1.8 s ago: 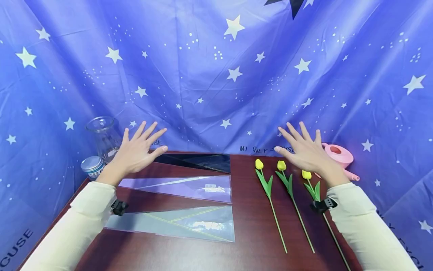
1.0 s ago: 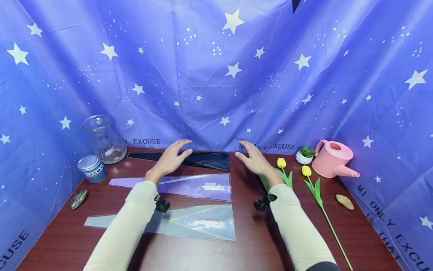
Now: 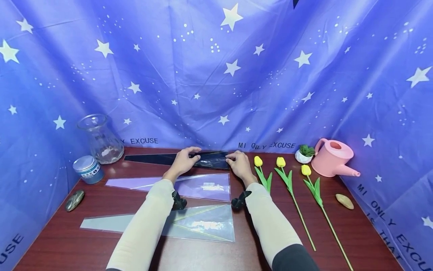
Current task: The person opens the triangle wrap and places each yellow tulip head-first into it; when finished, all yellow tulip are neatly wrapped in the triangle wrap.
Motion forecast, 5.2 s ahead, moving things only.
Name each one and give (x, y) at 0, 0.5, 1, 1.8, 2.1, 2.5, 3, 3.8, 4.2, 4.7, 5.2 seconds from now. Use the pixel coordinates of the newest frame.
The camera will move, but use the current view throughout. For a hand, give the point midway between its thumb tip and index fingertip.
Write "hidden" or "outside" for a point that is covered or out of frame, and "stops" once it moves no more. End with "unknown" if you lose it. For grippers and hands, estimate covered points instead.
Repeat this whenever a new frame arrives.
yellow tulip: (268, 189) (268, 189) (268, 189) (268, 189) (268, 189) (268, 189) (268, 189) (268, 189) (272, 202) stops
right hand: (228, 158) (229, 158) (227, 153) (239, 151) (258, 158) (277, 182) (280, 198) (277, 203) stops

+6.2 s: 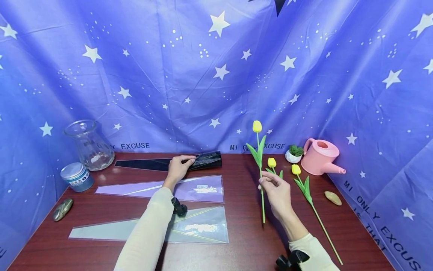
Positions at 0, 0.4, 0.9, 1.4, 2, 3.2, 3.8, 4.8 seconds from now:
yellow tulip: (260, 169) (256, 165) (268, 162) (272, 152) (258, 153) (237, 156) (232, 157) (226, 164)
right hand: (264, 178) (259, 174) (265, 170) (267, 155) (253, 154) (231, 158) (227, 159) (227, 161)

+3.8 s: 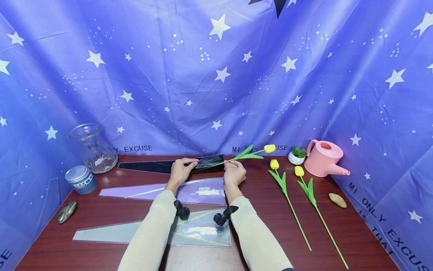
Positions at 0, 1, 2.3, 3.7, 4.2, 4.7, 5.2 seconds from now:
yellow tulip: (234, 159) (228, 166) (226, 168) (216, 166) (202, 167) stops
right hand: (229, 161) (229, 163) (256, 164) (242, 166) (232, 167) (229, 167) (239, 167)

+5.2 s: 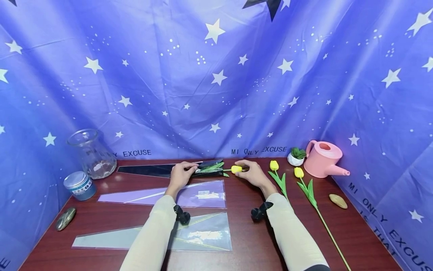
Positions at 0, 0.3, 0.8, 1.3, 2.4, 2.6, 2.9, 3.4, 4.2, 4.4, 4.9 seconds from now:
purple triangular flower wrap: (178, 196) (178, 196) (178, 196) (178, 196) (178, 196) (178, 196) (178, 196) (178, 196) (178, 196) (178, 196) (165, 199)
yellow tulip: (200, 171) (199, 171) (195, 171) (192, 171) (191, 170) (191, 169) (190, 169) (189, 168) (185, 167) stops
left hand: (200, 166) (200, 166) (200, 166) (200, 166) (200, 164) (201, 164) (202, 163) (202, 163) (202, 176) (202, 187) (201, 193)
right hand: (238, 169) (239, 169) (232, 167) (226, 168) (222, 166) (222, 166) (219, 165) (224, 164) (239, 176) (235, 184) (225, 193)

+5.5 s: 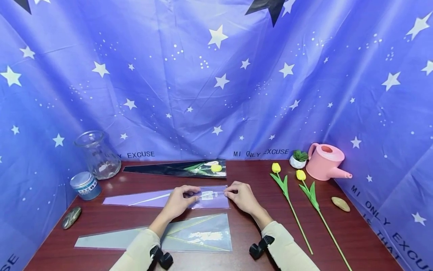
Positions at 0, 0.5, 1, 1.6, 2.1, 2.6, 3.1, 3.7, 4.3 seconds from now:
right hand: (226, 194) (225, 189) (225, 185) (235, 183) (232, 184) (228, 184) (233, 188) (275, 187) (299, 200)

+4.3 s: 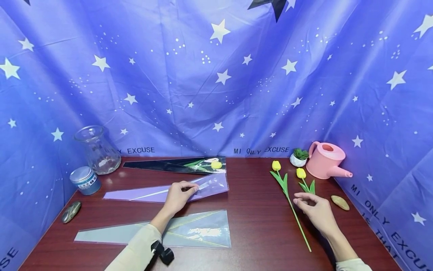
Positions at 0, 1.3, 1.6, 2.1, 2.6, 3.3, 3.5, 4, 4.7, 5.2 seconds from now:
yellow tulip: (288, 198) (286, 195) (283, 189) (276, 170) (279, 164) (271, 168) (268, 170) (259, 175) (243, 180) (239, 182)
right hand: (299, 198) (293, 206) (290, 199) (279, 178) (276, 173) (266, 173) (263, 174) (254, 178) (238, 184) (234, 185)

